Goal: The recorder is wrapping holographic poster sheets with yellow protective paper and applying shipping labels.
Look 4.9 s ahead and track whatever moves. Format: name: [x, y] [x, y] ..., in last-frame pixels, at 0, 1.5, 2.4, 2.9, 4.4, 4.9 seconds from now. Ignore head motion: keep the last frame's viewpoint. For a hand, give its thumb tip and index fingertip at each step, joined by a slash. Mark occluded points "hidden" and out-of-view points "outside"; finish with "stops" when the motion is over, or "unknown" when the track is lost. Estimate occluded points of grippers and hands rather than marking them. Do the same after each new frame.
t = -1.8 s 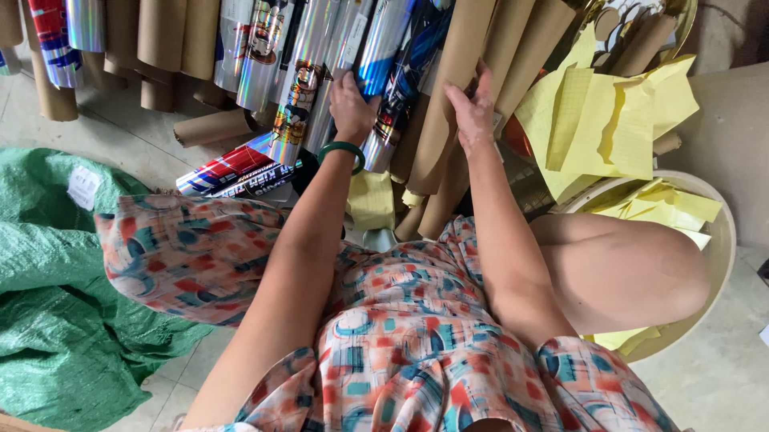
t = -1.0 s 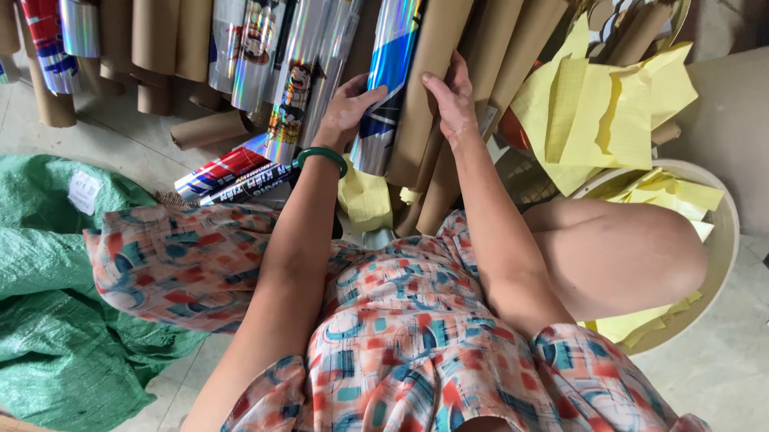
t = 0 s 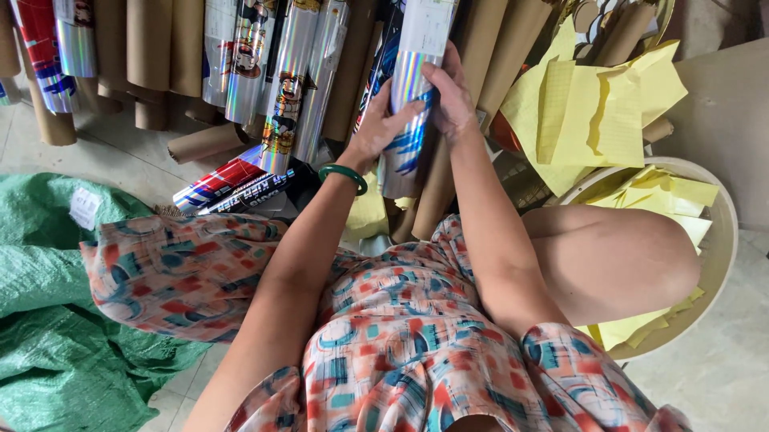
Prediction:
blue and silver holographic poster roll: [417, 78] [347, 50] [354, 77] stops
brown paper-wrapped tube: [416, 101] [416, 101] [416, 101] [416, 101] [416, 101] [431, 96]
white shipping label: [427, 26] [434, 46] [409, 44] [408, 46] [420, 66] [438, 79]
left hand: [423, 105]/[407, 77] [378, 73]/[332, 50] [413, 57]/[385, 24] [411, 55]/[378, 18] [435, 77]/[436, 72] [422, 115]/[422, 71]
right hand: [426, 67]/[431, 37] [465, 48]/[460, 43] [442, 64]/[441, 66] [441, 66]/[441, 71] [457, 64]/[438, 68] [453, 80]/[449, 78]

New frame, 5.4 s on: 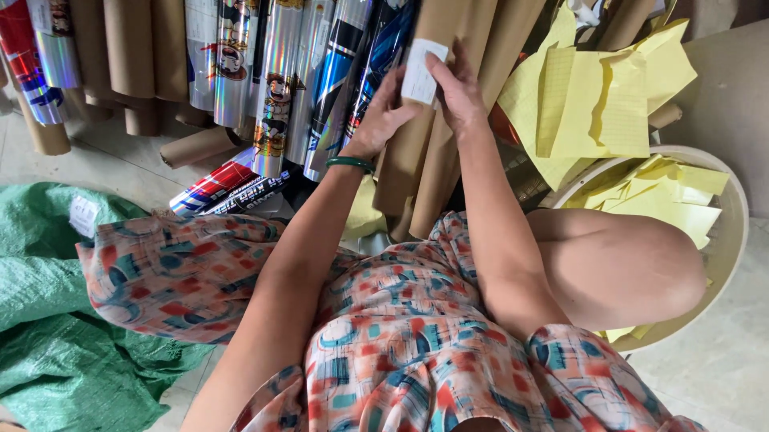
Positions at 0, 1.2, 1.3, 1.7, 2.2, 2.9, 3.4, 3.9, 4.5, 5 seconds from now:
blue and silver holographic poster roll: [338, 74] [375, 85] [380, 82] [398, 83] [418, 99] [404, 112] [390, 12] outside [422, 13] outside
brown paper-wrapped tube: [421, 102] [423, 118] stops
left hand: [421, 107]/[411, 64] [370, 102]/[357, 78] [375, 96]/[367, 70] [398, 85]/[413, 77] [402, 90]/[430, 105] [394, 90]/[418, 98] outside outside outside outside
right hand: [426, 61]/[449, 37] [393, 61]/[421, 20] [389, 66]/[421, 16] [437, 52]/[446, 7] [477, 32]/[485, 30] [509, 76]/[519, 76] [551, 86]/[555, 73] [465, 164]/[475, 146] [438, 101]/[447, 92] [495, 147]/[511, 115]

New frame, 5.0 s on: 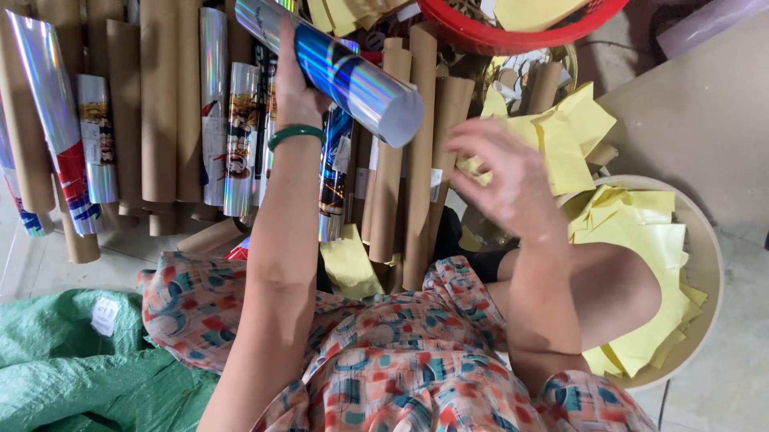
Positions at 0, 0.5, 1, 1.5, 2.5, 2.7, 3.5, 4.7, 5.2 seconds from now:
blue and silver holographic poster roll: [324, 62] [335, 65] [333, 50] [400, 76] outside outside [366, 3] [363, 43] [359, 45]
left hand: [280, 15]/[320, 29] [284, 9]/[311, 2] [327, 24]/[296, 1] [403, 98]/[339, 46] outside outside outside outside outside
right hand: [447, 172]/[450, 144] [392, 175]/[394, 155] [419, 160]/[418, 151] [366, 104]/[402, 59] [491, 150]/[476, 127] [470, 145]/[454, 113] [432, 154]/[429, 129] [398, 191]/[408, 138] [424, 190]/[426, 162]

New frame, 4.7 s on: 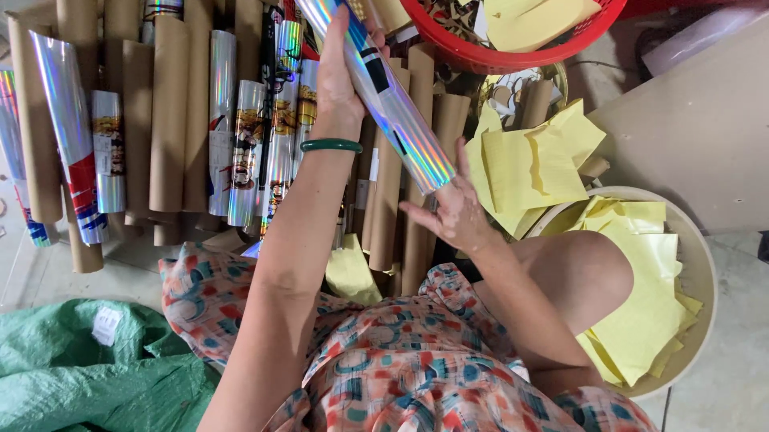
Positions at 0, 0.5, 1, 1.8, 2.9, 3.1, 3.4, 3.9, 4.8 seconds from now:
blue and silver holographic poster roll: [373, 72] [368, 74] [339, 62] [365, 79] [320, 165] [318, 174] [317, 161] [341, 164] [376, 192]
left hand: [333, 13]/[361, 17] [326, 20]/[369, 21] [306, 2]/[340, 11] [363, 38]/[369, 45] [308, 192]/[320, 154] [307, 200]/[324, 167] [324, 181]/[320, 157] [354, 189]/[375, 146] [379, 205]/[379, 181]
right hand: [404, 209]/[415, 159] [429, 208]/[432, 181] [429, 217]/[433, 190] [400, 205]/[415, 180] [456, 213]/[448, 196] [463, 217]/[474, 207] [444, 226]/[469, 219] [441, 184]/[436, 174] [467, 143]/[459, 147]

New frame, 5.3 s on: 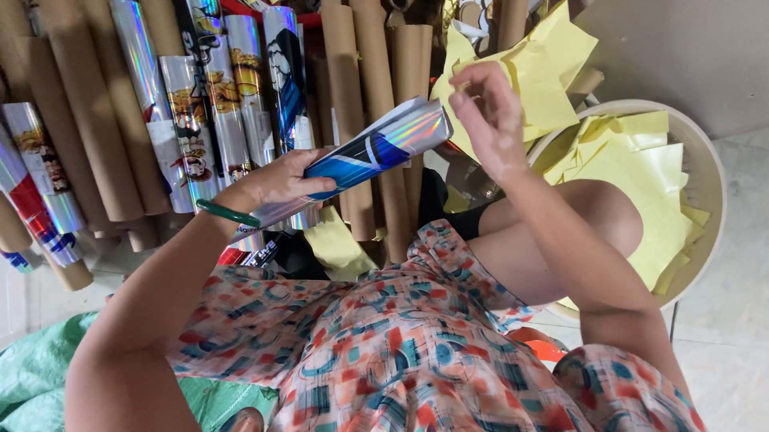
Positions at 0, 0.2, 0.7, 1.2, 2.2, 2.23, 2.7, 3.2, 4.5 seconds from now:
blue and silver holographic poster roll: [330, 172] [320, 185] [327, 232] [383, 139] [559, 114] [556, 116] [556, 117] [552, 105] outside
large yellow backing paper sheet: hidden hidden hidden hidden [704, 171] [704, 171] [704, 171] [684, 125] outside
left hand: [336, 183]/[345, 159] [318, 204]/[329, 182] [337, 269]/[349, 218] [384, 171]/[388, 120] [561, 127]/[565, 99] [556, 128]/[558, 101] [555, 124]/[553, 108] [559, 105]/[546, 100] outside
right hand: [461, 92]/[461, 85] [443, 171]/[451, 132] [464, 263]/[466, 264] [530, 130]/[507, 151] [657, 150]/[660, 137] [651, 147]/[654, 135] [549, 138]/[549, 136] [544, 122]/[547, 126] outside

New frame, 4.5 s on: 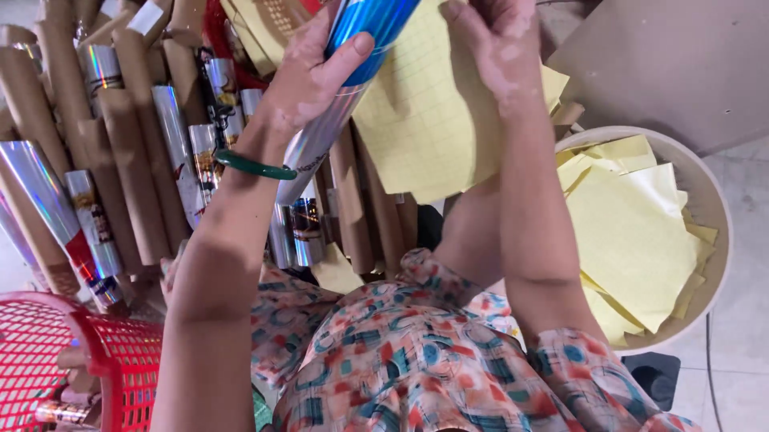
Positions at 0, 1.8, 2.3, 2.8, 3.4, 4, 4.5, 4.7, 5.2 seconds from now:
blue and silver holographic poster roll: [354, 54] [204, 105] [255, 132] [283, 184] [312, 237] [403, 221] [308, 256] stops
large yellow backing paper sheet: [433, 108] [417, 39] [256, 225] [282, 255] [238, 272] [308, 218] [324, 235] [324, 242] [346, 246]
left hand: [366, 43]/outside [171, 56]/[180, 42] [277, 120]/[267, 96] unknown
right hand: [449, 9]/[451, 1] outside [292, 324]/[233, 301] [327, 181]/[323, 188] [323, 144]/[303, 122] [409, 91]/[409, 87] [432, 98]/[437, 94] [425, 95]/[439, 102] [464, 142]/[459, 137]

